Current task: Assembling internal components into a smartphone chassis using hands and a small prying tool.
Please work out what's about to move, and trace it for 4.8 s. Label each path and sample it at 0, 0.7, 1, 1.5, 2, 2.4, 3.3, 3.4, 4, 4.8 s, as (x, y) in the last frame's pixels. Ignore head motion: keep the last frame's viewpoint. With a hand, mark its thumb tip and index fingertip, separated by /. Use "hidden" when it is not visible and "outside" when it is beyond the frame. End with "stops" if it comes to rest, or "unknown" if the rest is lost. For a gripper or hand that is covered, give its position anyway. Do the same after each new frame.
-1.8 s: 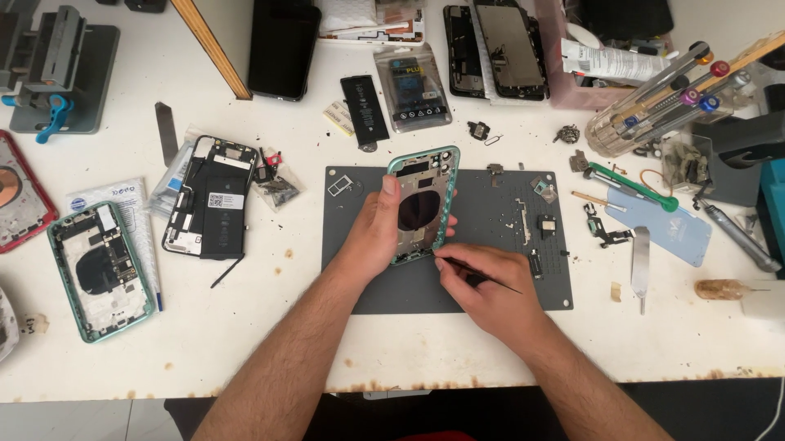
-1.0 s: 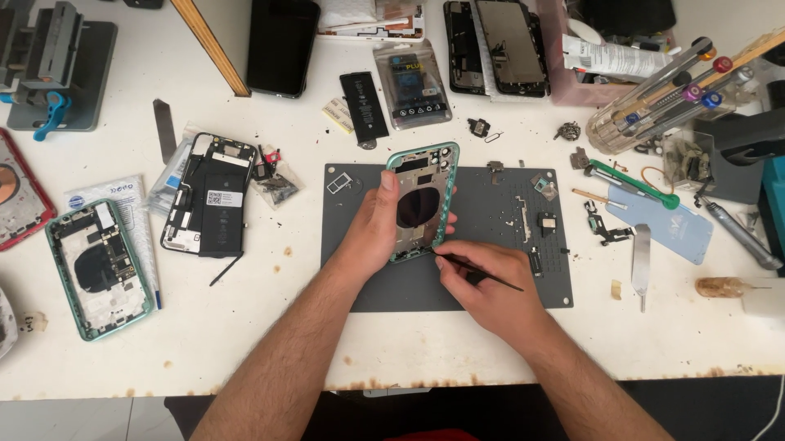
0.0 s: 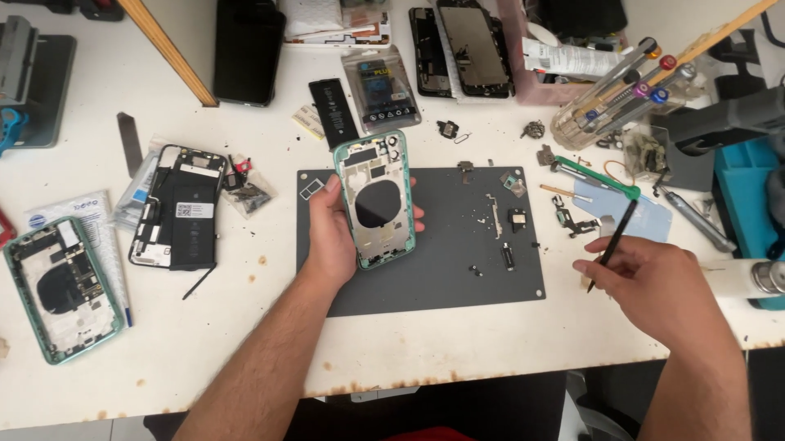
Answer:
mint green empty phone chassis: (375, 201) (380, 201) (379, 201) (382, 202) (383, 202) (381, 201) (381, 187) (357, 172) (333, 165) (336, 165)
thin black prying tool: (612, 246) (604, 235) (603, 236) (607, 265) (550, 261) stops
black charging port flex cable: (572, 219) (572, 219) (572, 219) (572, 219) (572, 219) (574, 215) (517, 236) (503, 241) (378, 281) (385, 286)
left hand: (341, 177)/(403, 171) (346, 178)/(403, 174) (346, 177)/(401, 173) (351, 177)/(405, 174) (352, 177)/(407, 176) (350, 176)/(410, 175) (333, 160)/(412, 181) (310, 154)/(385, 157) (287, 156)/(363, 149) (291, 157)/(364, 147)
right hand: (582, 264)/(589, 260) (586, 233)/(574, 254) (585, 231)/(572, 255) (577, 269)/(577, 279) (561, 265)/(570, 260) (571, 223)/(571, 213) (591, 196)/(593, 185) (504, 233)/(500, 227) (394, 267)/(390, 255) (405, 273)/(397, 270)

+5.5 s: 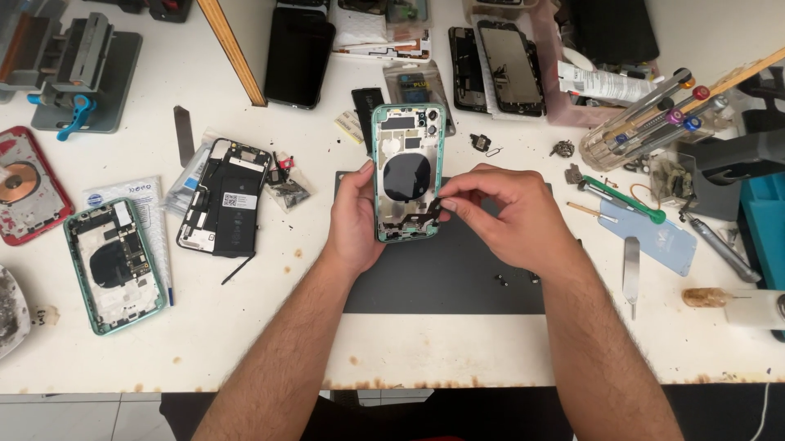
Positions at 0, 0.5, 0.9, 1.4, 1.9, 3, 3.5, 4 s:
left hand: (368, 166)/(415, 159) (369, 168)/(412, 163) (368, 166)/(413, 162) (369, 166)/(412, 160) (370, 164)/(414, 159) (415, 223)/(405, 212) (416, 221)/(407, 208) (415, 219)/(411, 209)

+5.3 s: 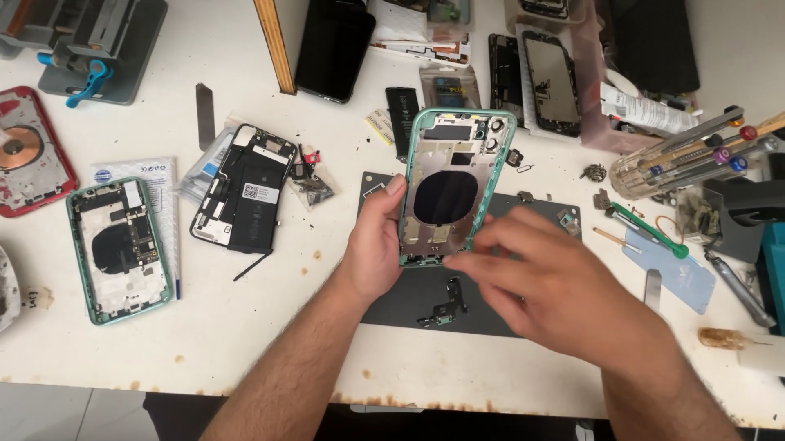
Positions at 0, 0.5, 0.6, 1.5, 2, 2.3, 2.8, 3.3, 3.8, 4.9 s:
mint green empty phone chassis: (449, 190) (447, 187) (447, 187) (446, 184) (441, 184) (442, 184) (436, 183) (430, 179) (428, 178) (441, 185)
left hand: (401, 180)/(454, 188) (403, 175)/(447, 182) (402, 174)/(447, 183) (408, 181)/(471, 187) (412, 197)/(460, 185) (416, 197)/(465, 187) (408, 194)/(458, 184) (398, 177)/(461, 174) (398, 175)/(454, 165) (408, 180)/(464, 177)
right hand: (473, 271)/(450, 264) (481, 263)/(441, 261) (479, 263)/(442, 261) (451, 250)/(448, 248) (465, 233)/(463, 226) (464, 232)/(458, 227) (463, 239)/(449, 239) (464, 246)/(451, 244) (465, 241)/(456, 240) (459, 255)/(457, 258)

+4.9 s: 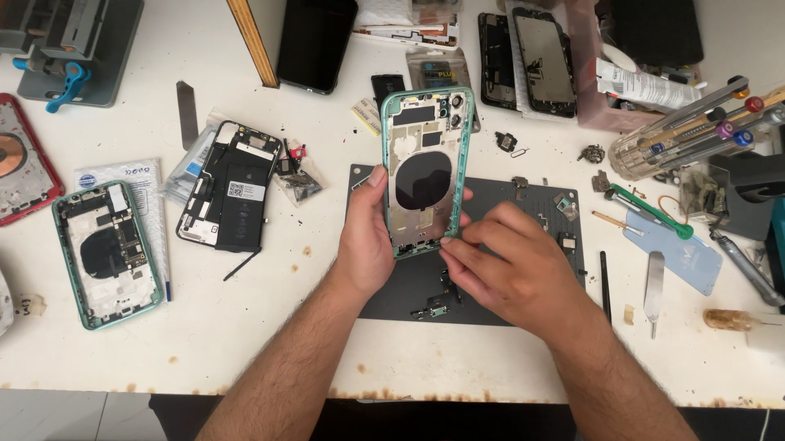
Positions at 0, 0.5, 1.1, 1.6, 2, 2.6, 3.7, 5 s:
left hand: (390, 171)/(449, 165) (387, 178)/(446, 170) (386, 170)/(444, 165) (387, 171)/(445, 167) (396, 172)/(446, 164) (401, 178)/(433, 160) (400, 192)/(435, 187) (394, 174)/(440, 164)

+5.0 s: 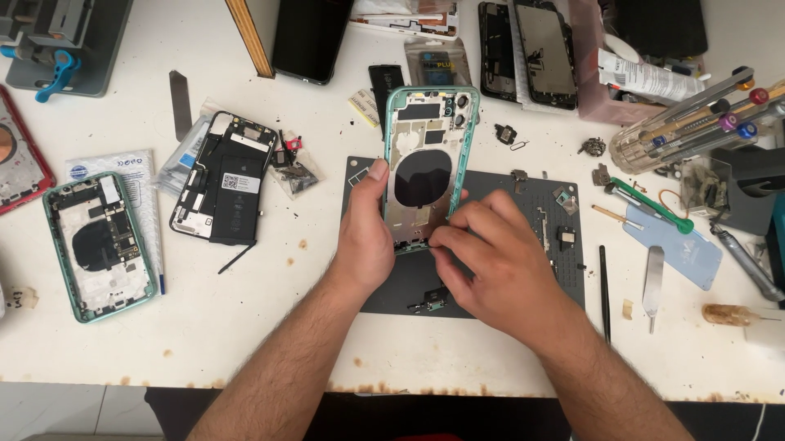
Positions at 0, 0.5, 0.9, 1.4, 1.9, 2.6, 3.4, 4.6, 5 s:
mint green empty phone chassis: (426, 170) (427, 173) (430, 177) (454, 157) (449, 157) (445, 154) (444, 154) (443, 153) (481, 159)
left hand: (391, 166)/(438, 156) (391, 179)/(428, 164) (389, 184)/(427, 172) (436, 236)/(444, 168) (445, 242)/(443, 170) (440, 235)/(439, 169) (425, 233)/(421, 166) (433, 233)/(434, 163) (472, 249)/(475, 164)
right hand: (437, 241)/(434, 243) (437, 244)/(432, 244) (446, 244)/(439, 246) (462, 235)/(461, 237) (460, 239)/(464, 237) (459, 239)/(462, 234) (458, 234)/(463, 232) (458, 236)/(459, 236) (473, 248)/(487, 247)

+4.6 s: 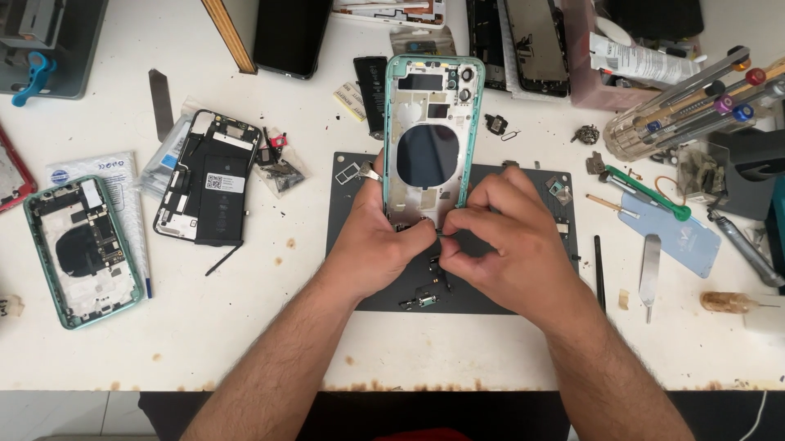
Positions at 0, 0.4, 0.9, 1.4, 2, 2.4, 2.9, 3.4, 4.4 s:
mint green empty phone chassis: (429, 146) (463, 151) (480, 157) (463, 160) (447, 148) (468, 153) (487, 143) (460, 149) (455, 152)
left hand: (422, 228)/(420, 156) (455, 244)/(457, 156) (462, 248)/(472, 177) (465, 246)/(486, 209) (448, 235)/(457, 194) (440, 212)/(460, 158) (443, 192)/(475, 152) (417, 181)/(453, 140) (407, 181)/(471, 171)
right hand: (446, 231)/(447, 230) (458, 243)/(472, 242) (469, 258)/(493, 250) (458, 253)/(486, 244) (461, 244)/(466, 231) (461, 236)/(463, 236) (451, 236)/(453, 236) (443, 237)/(450, 238) (444, 246)/(444, 250)

